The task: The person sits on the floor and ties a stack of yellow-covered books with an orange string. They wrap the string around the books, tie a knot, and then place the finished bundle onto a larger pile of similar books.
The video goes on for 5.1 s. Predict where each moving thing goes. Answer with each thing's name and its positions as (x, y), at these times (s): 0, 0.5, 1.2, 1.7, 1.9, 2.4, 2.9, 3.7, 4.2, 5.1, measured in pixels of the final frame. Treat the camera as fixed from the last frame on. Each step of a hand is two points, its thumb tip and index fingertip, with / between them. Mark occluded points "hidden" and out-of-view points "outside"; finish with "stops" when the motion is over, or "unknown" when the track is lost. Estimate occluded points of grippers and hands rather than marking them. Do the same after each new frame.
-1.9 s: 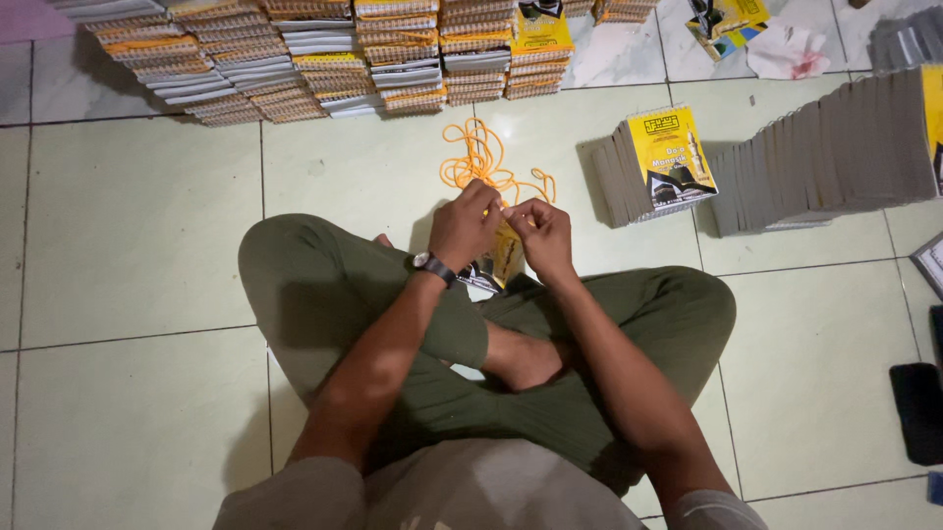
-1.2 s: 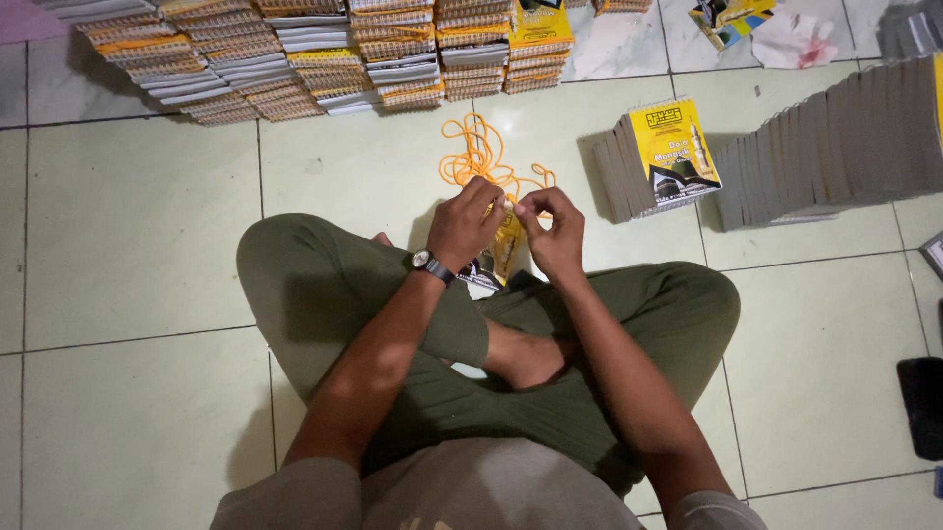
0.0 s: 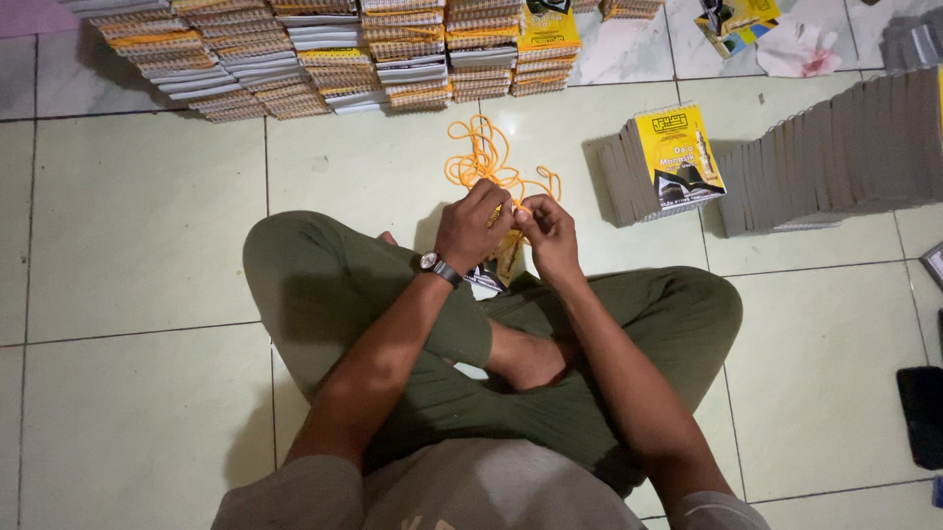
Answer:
right hand: (517, 216)/(517, 218) (519, 219)/(516, 221) (526, 213)/(523, 218) (523, 210)/(522, 212) (517, 218)/(520, 215) (525, 215)/(527, 218) (497, 224)/(502, 228) (529, 211)/(528, 214) (524, 222)/(525, 224) (526, 226)/(522, 220)

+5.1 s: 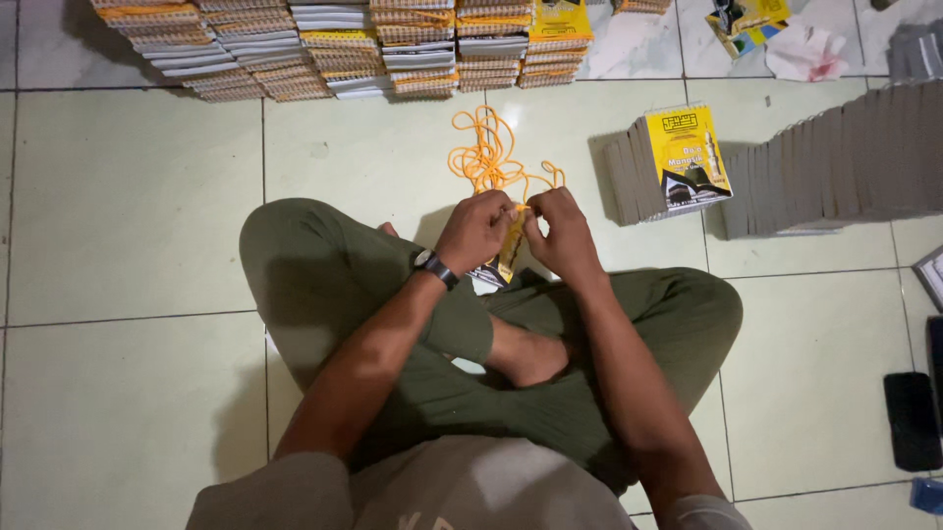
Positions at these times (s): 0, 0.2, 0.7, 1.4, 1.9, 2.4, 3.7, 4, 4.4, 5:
yellow spiral-bound booklet: (502, 252) (502, 254) (504, 257) (497, 252) (497, 239) (495, 228) (475, 346) (478, 293) (516, 347) (488, 336)
orange string: (519, 208) (519, 206) (522, 214) (517, 203) (533, 179) (635, 222) (514, 269) (516, 241) (559, 321) (520, 278)
left hand: (511, 219)/(513, 221) (512, 221)/(511, 221) (511, 225)/(520, 227) (526, 199)/(524, 197) (513, 214)/(479, 189) (498, 193)/(499, 194) (503, 303)/(507, 304) (463, 234)/(476, 234) (512, 309)/(520, 300) (521, 294)/(497, 311)
right hand: (532, 221)/(529, 215) (530, 219)/(527, 206) (534, 226)/(535, 229) (514, 236)/(507, 205) (599, 166)/(577, 167) (834, 316)/(825, 306) (537, 259)/(538, 261) (577, 296)/(564, 291) (603, 259)/(584, 232) (519, 296)/(527, 281)

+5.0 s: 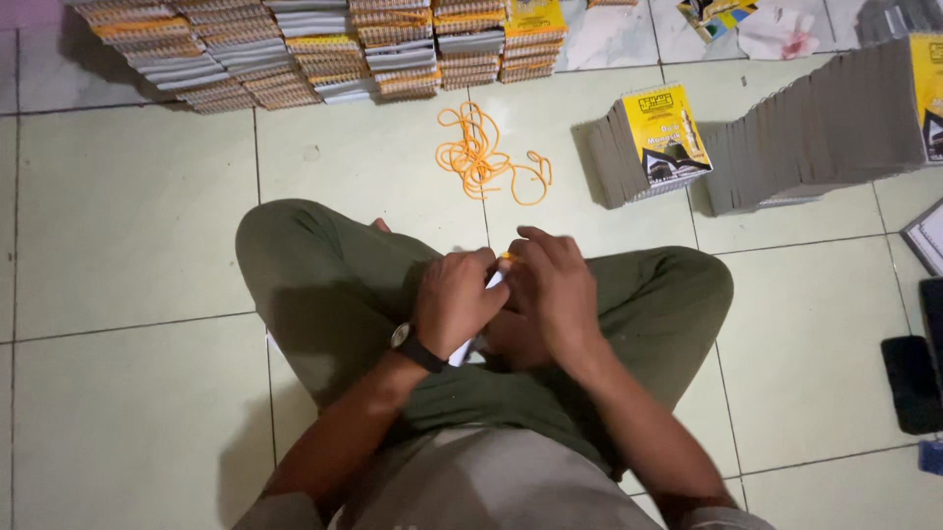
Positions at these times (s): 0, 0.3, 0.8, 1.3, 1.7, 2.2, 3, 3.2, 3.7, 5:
yellow spiral-bound booklet: (480, 317) (508, 315) (501, 308) (504, 302) (523, 303) (500, 295) (462, 297) (462, 301) (458, 306) (466, 306)
orange string: (508, 258) (518, 261) (523, 262) (523, 252) (527, 253) (500, 243) (461, 243) (456, 248) (454, 250) (460, 261)
left hand: (510, 273)/(488, 292) (527, 296)/(505, 263) (514, 271)/(509, 273) (510, 251)/(511, 251) (515, 266)/(511, 254) (498, 262)/(486, 247) (456, 259)/(450, 254) (454, 260)/(445, 251) (453, 271)/(451, 266) (457, 256)/(452, 243)
right hand: (509, 276)/(515, 260) (527, 272)/(535, 269) (540, 269)/(539, 268) (543, 269)/(544, 270) (531, 266)/(540, 260) (501, 251)/(510, 243) (473, 261)/(472, 235) (465, 268)/(468, 238) (467, 268)/(474, 265) (439, 285)/(442, 291)

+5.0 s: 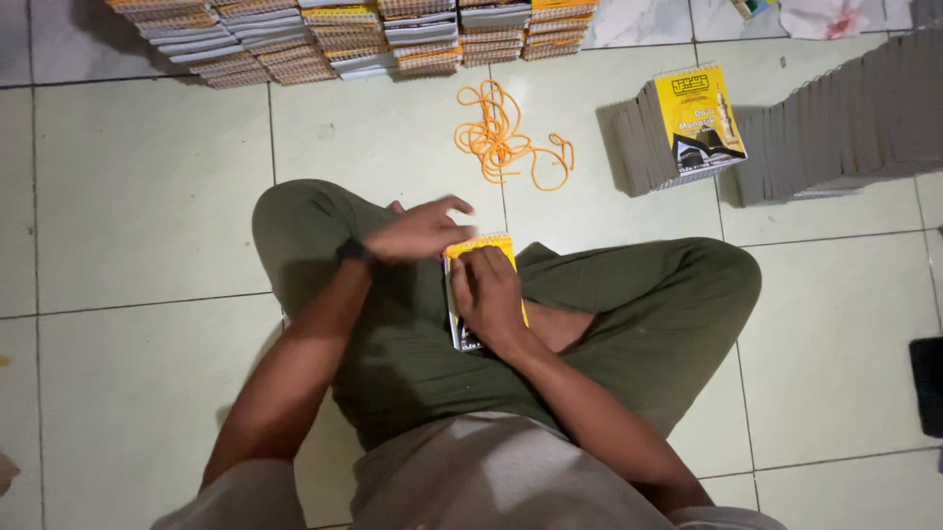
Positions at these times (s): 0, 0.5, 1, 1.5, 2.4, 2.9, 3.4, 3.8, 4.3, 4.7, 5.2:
yellow spiral-bound booklet: (483, 290) (501, 275) (550, 201) (535, 212) (537, 199) (534, 255) (622, 243) (654, 282) (650, 54) outside outside
orange string: (479, 244) (483, 243) (507, 174) (515, 165) (548, 152) (579, 223) (699, 254) (722, 314) (693, 70) outside outside
left hand: (476, 239)/(470, 225) (503, 248)/(486, 255) (520, 167)/(516, 190) (528, 202)/(520, 151) (527, 188)/(522, 169) (521, 214)/(537, 206) (493, 213)/(486, 183) (563, 310)/(543, 318) (478, 251)/(434, 213) (465, 191)/(465, 190) (458, 197)/(463, 197)
right hand: (456, 269)/(459, 274) (465, 281)/(467, 289) (492, 246)/(498, 248) (559, 200)/(557, 192) (560, 200)/(566, 184) (569, 252)/(571, 230) (659, 295)/(673, 266) (686, 339)/(742, 267) (640, 81)/(696, 59) outside outside

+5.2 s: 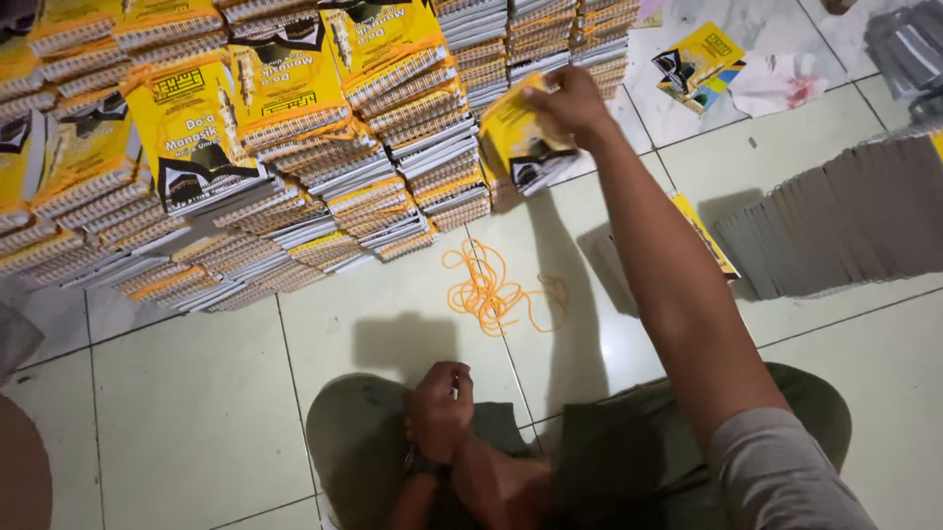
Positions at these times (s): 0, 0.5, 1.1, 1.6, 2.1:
yellow spiral-bound booklet: (528, 132) (514, 133) (516, 136) (510, 138) (506, 137)
right hand: (523, 98)/(549, 84) (525, 136)/(536, 120) (520, 183)/(544, 119) (511, 199)/(532, 124) (513, 201)/(536, 127)

